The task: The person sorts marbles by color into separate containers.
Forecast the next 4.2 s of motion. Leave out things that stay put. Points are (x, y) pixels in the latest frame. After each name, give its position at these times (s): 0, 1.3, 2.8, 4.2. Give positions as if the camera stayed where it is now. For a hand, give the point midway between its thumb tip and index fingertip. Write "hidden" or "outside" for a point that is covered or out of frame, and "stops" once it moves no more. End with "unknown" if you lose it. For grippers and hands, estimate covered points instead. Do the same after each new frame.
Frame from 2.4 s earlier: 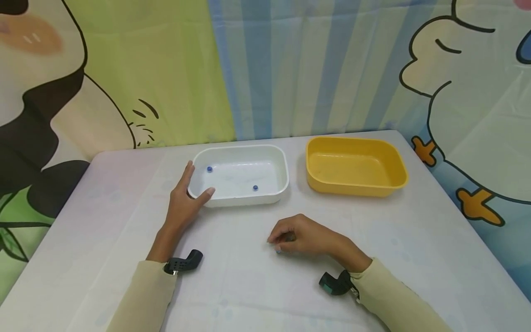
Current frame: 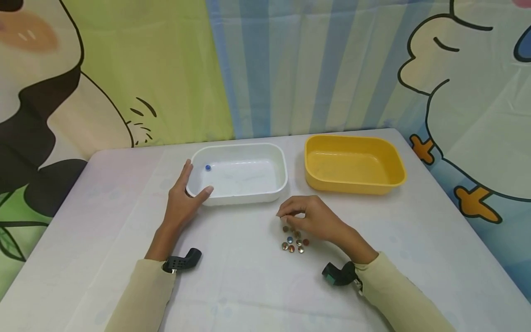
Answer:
right hand: (279, 219) (275, 182) (275, 166) (272, 152)

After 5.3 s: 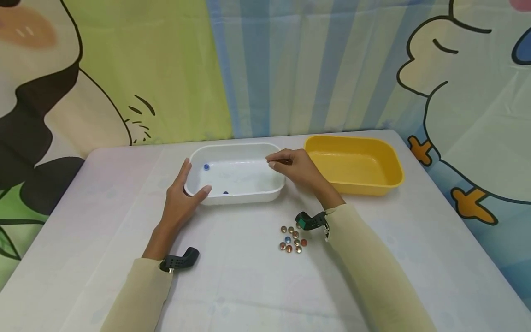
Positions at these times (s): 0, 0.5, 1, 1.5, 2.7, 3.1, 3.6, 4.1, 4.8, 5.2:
amber marble: (282, 246) (282, 246) (282, 246) (282, 246) (280, 250) (279, 251) (278, 277) stops
right hand: (266, 163) (265, 178) (271, 203) (280, 225) (278, 243) (272, 241) (271, 246) (273, 234) (273, 211) (274, 192)

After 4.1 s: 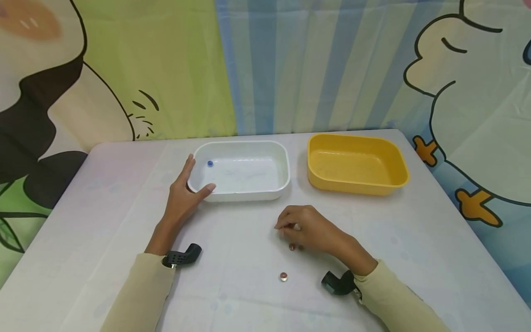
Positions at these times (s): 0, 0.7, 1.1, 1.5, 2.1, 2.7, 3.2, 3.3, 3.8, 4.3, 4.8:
light blue marble: hidden hidden hidden hidden hidden hidden hidden hidden (271, 149) (216, 174) (216, 174)
right hand: (277, 233) (277, 209) (279, 191) (279, 181) (272, 167) (271, 157) (271, 148) (272, 146) (268, 147) (267, 149) (276, 159)

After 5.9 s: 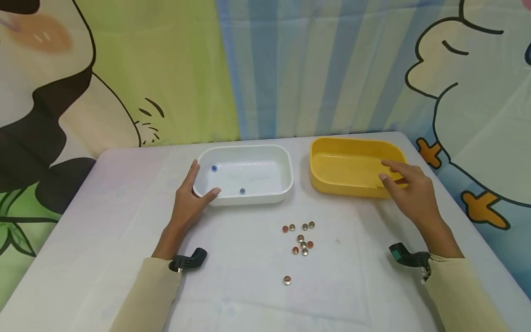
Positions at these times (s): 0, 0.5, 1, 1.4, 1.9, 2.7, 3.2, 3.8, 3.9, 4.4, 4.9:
yellow plastic tub: (359, 168) (359, 168) (360, 167) (359, 166) (360, 166) (357, 174) (356, 179) stops
red-orange marble: (285, 229) (285, 229) (285, 229) (285, 229) (285, 229) (285, 229) (285, 229) (285, 229) (285, 229) (284, 224) (281, 214)
right hand: (381, 168) (398, 169) (396, 174) (392, 172) (393, 172) (392, 182) (393, 188) (395, 192) stops

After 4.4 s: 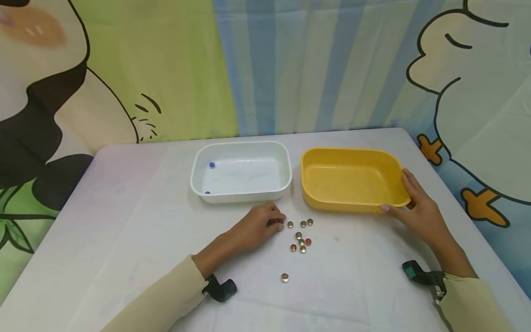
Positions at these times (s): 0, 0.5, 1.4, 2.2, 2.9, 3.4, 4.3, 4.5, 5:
red-orange marble: (281, 222) (278, 212) (289, 200) (305, 172) (307, 163) (347, 168) stops
left hand: (283, 224) (279, 216) (291, 201) (305, 172) (308, 163) (307, 161) (307, 201) (299, 206) (289, 218)

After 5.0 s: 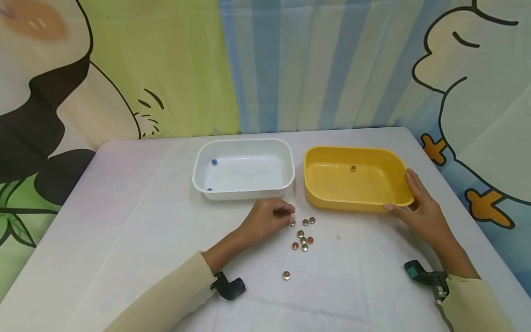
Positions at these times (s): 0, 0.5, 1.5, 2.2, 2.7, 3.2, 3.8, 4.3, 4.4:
amber marble: (292, 223) (292, 223) (293, 219) (302, 207) (311, 205) (318, 197) (323, 185) (319, 174) (317, 171)
left hand: (291, 217) (293, 222) (294, 217) (303, 208) (312, 207) (318, 199) (322, 186) (318, 174) (317, 172)

